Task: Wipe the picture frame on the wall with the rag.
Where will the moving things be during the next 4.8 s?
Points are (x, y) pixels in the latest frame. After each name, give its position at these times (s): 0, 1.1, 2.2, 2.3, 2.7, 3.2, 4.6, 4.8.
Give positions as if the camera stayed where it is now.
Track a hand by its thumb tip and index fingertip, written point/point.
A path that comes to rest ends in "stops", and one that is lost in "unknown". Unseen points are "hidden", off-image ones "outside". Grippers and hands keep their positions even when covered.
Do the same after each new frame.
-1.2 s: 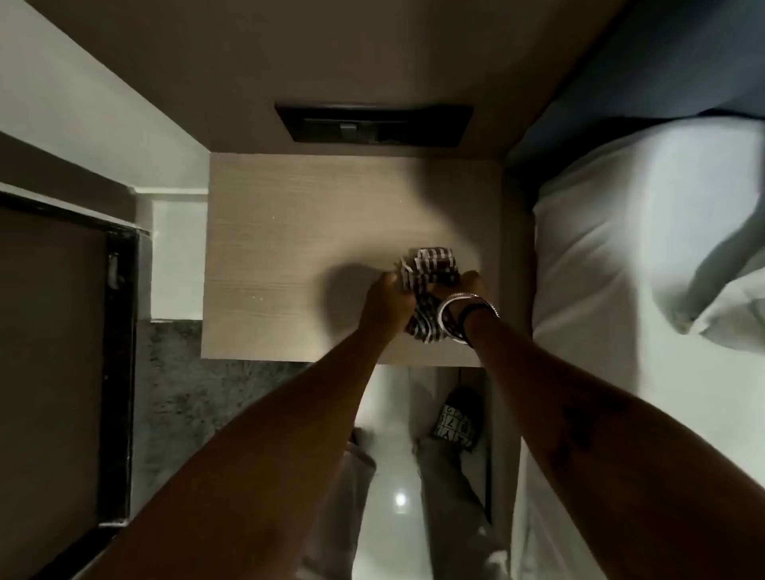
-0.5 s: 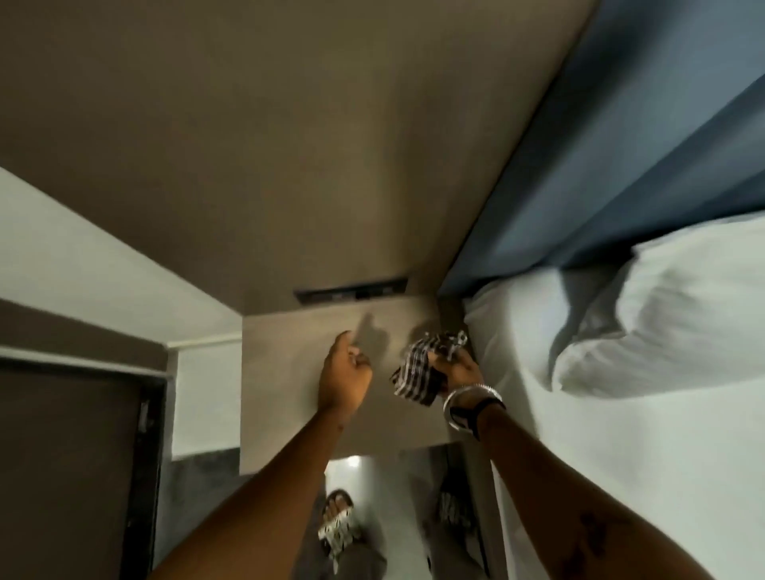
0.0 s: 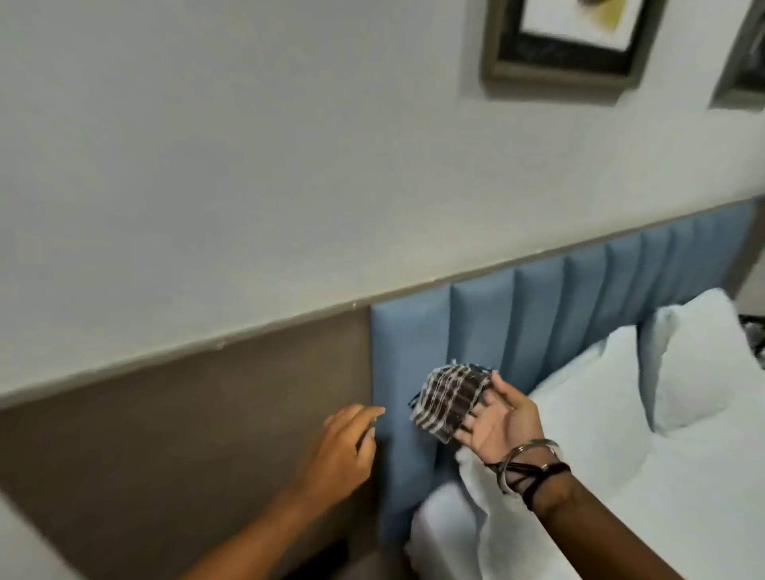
dark checkered rag: (451, 399) outside outside outside (526, 42) (603, 51) outside outside
left hand: (366, 434)/(379, 413) outside outside outside outside outside outside outside
right hand: (489, 375)/(458, 378) outside outside outside (499, 87)/(507, 40) (577, 42)/(567, 62) outside (500, 56)/outside

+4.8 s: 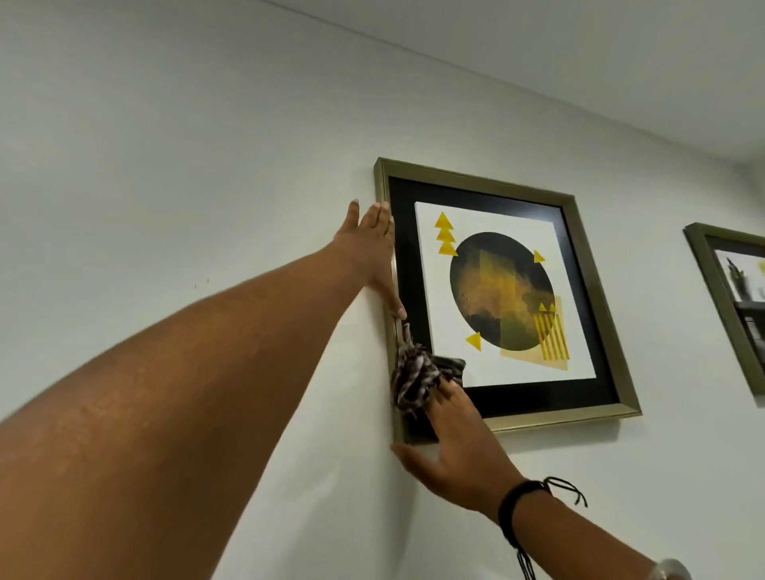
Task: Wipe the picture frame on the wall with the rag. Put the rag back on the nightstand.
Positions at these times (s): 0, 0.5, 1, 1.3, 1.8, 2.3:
dark checkered rag: (422, 375) (563, 401) (435, 422) outside hidden hidden
left hand: (404, 313)/(391, 212) (406, 314)/(390, 211) (407, 329)/(401, 275) outside unknown
right hand: (392, 440)/(401, 370) (538, 419)/(539, 411) (446, 462)/(454, 457) outside unknown

